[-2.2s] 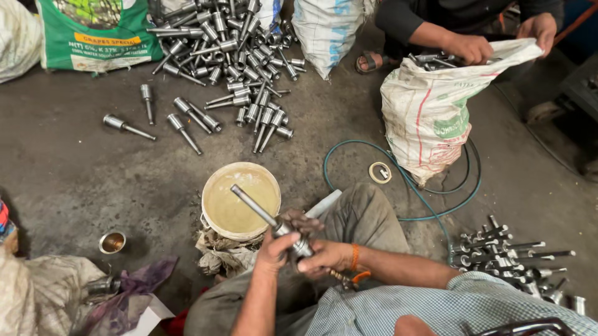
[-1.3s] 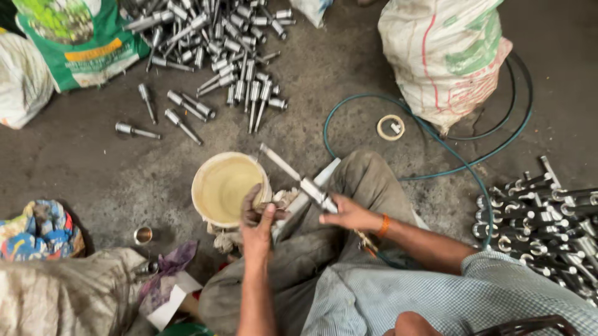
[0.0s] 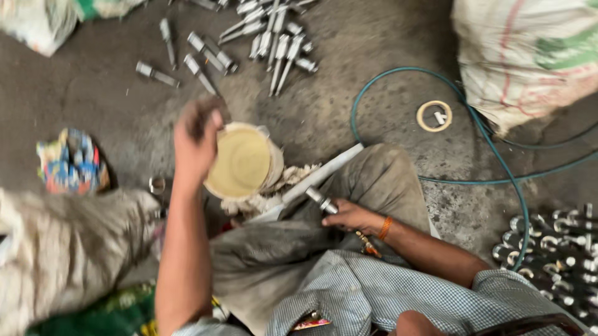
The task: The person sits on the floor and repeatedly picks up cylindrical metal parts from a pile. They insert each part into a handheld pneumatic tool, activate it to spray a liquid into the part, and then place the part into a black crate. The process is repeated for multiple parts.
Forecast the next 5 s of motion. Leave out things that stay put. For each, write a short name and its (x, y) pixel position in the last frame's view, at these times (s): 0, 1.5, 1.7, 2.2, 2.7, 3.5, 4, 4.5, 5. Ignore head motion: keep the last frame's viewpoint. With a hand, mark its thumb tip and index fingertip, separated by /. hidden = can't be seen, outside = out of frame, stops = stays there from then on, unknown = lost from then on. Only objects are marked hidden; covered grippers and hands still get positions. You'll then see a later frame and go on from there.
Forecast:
pneumatic tool with orange valve and hose: (338, 214) (344, 231) (343, 254) (369, 299) (395, 306) (409, 313) (397, 273) (421, 273) (407, 257)
cylindrical steel part with shaft: hidden outside outside (291, 296) (314, 315) (331, 317) (317, 230) (374, 189) (384, 172)
left hand: (219, 114)/(219, 102) outside outside (274, 298)/(272, 294) outside/(263, 308) (289, 320)/(285, 321) (300, 283)/(325, 243) outside/(392, 304) (405, 292)/(391, 281)
right hand: (324, 222)/(323, 212) (337, 238)/(348, 241) (335, 267)/(335, 255) (352, 316)/(343, 277) (381, 335)/(371, 310) outside/(384, 313) (372, 276)/(382, 247) (401, 266)/(393, 255) (386, 247)/(385, 232)

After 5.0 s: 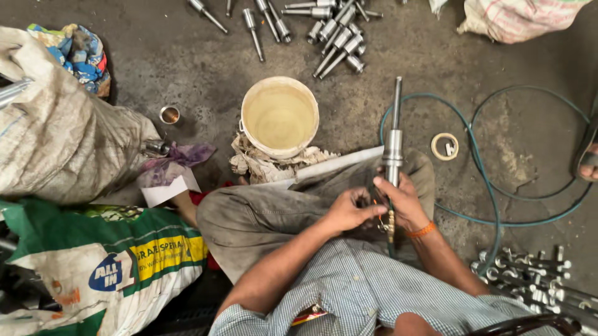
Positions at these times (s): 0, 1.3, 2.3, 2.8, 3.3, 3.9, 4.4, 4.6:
pneumatic tool with orange valve and hose: (392, 189) (308, 160) (311, 167) (312, 156) (313, 132) (300, 114) (283, 103) (281, 103)
cylindrical steel part with shaft: (395, 124) (271, 117) (273, 124) (273, 120) (265, 109) (252, 102) (240, 98) (239, 98)
left hand: (384, 212)/(374, 208) (290, 128)/(306, 138) (287, 132)/(311, 142) (285, 129)/(312, 132) (277, 123)/(307, 123) (269, 118)/(287, 114) (259, 112)/(273, 103) (259, 113)/(273, 102)
right hand: (379, 180)/(379, 172) (303, 181)/(302, 146) (305, 184)/(302, 148) (305, 178)/(307, 142) (323, 134)/(313, 127) (317, 107)/(297, 119) (292, 93)/(280, 106) (286, 94)/(279, 106)

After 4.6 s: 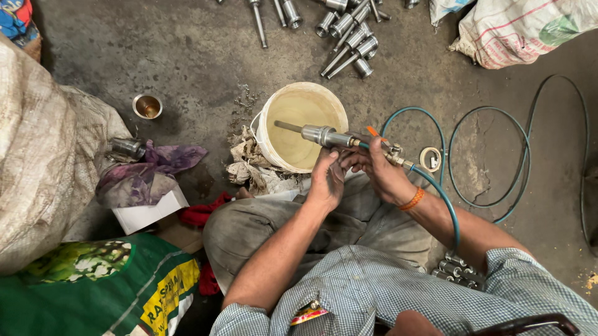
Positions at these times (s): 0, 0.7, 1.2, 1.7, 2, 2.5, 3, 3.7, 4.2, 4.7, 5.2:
pneumatic tool with orange valve and hose: (359, 144) (363, 175) (359, 206) (388, 244) (377, 222) (383, 228) (404, 241) (405, 221) (417, 226) (435, 216) (428, 218)
cylindrical steel part with shaft: (304, 130) (304, 136) (317, 143) (364, 190) (353, 172) (362, 177) (403, 194) (460, 146) hidden hidden hidden
left hand: (334, 153)/(343, 137) (322, 144)/(344, 146) (337, 159)/(347, 164) (388, 228)/(402, 207) (383, 190)/(375, 179) (397, 209)/(391, 171) (419, 199)/(412, 176) (462, 139)/(450, 136) (488, 120)/(477, 108) outside outside
right hand: (378, 141)/(347, 141) (382, 178)/(379, 170) (392, 234)/(408, 226) (388, 242)/(366, 248) (358, 222)/(354, 201) (367, 231)/(366, 216) (392, 243)/(392, 237) (401, 228)/(393, 220) (412, 227)/(406, 223) (425, 212)/(433, 218) (419, 213)/(420, 216)

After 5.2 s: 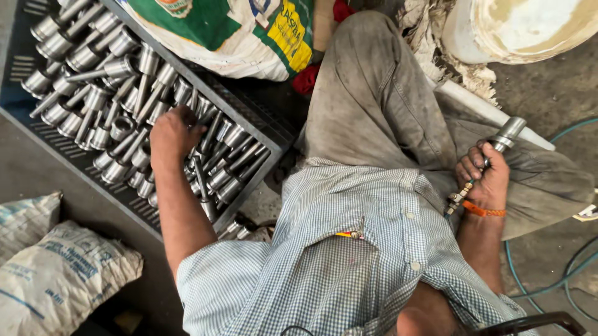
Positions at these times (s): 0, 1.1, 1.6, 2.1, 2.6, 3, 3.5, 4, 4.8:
pneumatic tool with orange valve and hose: (488, 159) (429, 196) (426, 210) (431, 212) (432, 212) (461, 208) (505, 224) (457, 207) (465, 136)
cylindrical steel part with shaft: hidden (400, 128) (396, 152) (409, 156) (411, 156) (479, 136) outside (522, 142) (491, 45)
left hand: (203, 128)/(190, 122) (395, 107)/(387, 92) (390, 103)/(373, 101) (399, 115)/(393, 112) (395, 118)/(391, 115) (468, 142)/(515, 90) (474, 242)/(471, 228) (496, 192)/(504, 198) (493, 91)/(508, 114)
right hand: (487, 145)/(482, 149) (413, 190)/(427, 175) (408, 211)/(410, 193) (412, 212)/(414, 195) (413, 212)/(415, 194) (445, 201)/(442, 185) (516, 205)/(516, 193) (449, 198)/(452, 194) (438, 150)/(476, 118)

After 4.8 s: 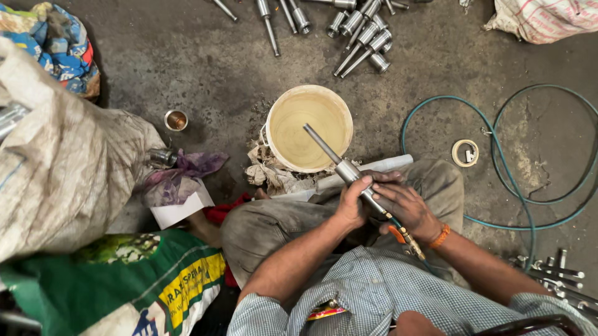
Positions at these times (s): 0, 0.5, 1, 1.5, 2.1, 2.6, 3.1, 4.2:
pneumatic tool with orange valve and hose: (383, 212) (378, 197) (383, 188) (391, 169) (376, 152) (354, 139) (340, 130) (364, 208)
cylindrical steel part with shaft: (335, 157) (326, 150) (325, 147) (325, 140) (309, 133) (297, 127) (288, 126) (326, 135)
left hand: (366, 179)/(387, 178) (355, 166)/(377, 164) (350, 158)/(377, 158) (353, 153)/(371, 152) (334, 143)/(357, 144) (311, 132)/(343, 129) (300, 128)/(334, 121) (333, 164)/(366, 170)
right hand: (381, 233)/(375, 196) (375, 220)/(366, 183) (385, 203)/(372, 172) (408, 172)/(380, 156) (390, 146)/(361, 144) (350, 135)/(340, 129) (329, 126)/(324, 122) (393, 223)/(405, 214)

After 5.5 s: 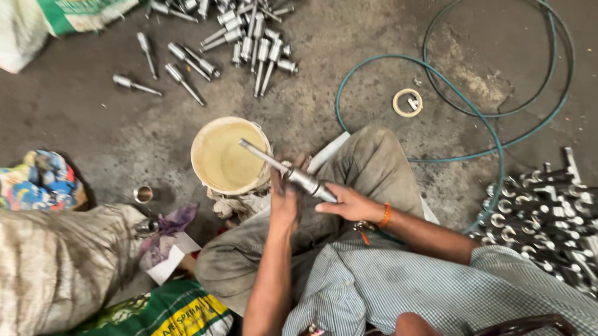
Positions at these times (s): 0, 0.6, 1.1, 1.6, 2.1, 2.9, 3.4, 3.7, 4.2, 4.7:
pneumatic tool with orange valve and hose: (338, 202) (355, 197) (339, 182) (346, 179) (361, 149) (352, 151) (341, 184) (346, 210) (362, 214) (379, 217)
cylindrical steel part with shaft: (280, 168) (293, 158) (301, 81) hidden hidden hidden hidden hidden hidden hidden
cylindrical steel part with shaft: hidden hidden hidden hidden hidden hidden outside (273, 235) (295, 228) (314, 230)
left hand: (292, 190)/(280, 156) (285, 136)/(275, 133) (304, 68)/(298, 71) (239, 89)/(241, 80) outside outside outside (213, 252)/(225, 245) (245, 228)/(255, 227) (265, 235)/(268, 235)
right hand: (319, 209)/(316, 195) (344, 209)/(334, 198) (333, 193)/(333, 190) (338, 188)/(342, 188) (359, 139)/(360, 157) (353, 145)/(357, 161) (339, 192)/(342, 197) (342, 219)/(337, 211) (356, 230)/(354, 212) (373, 234)/(372, 224)

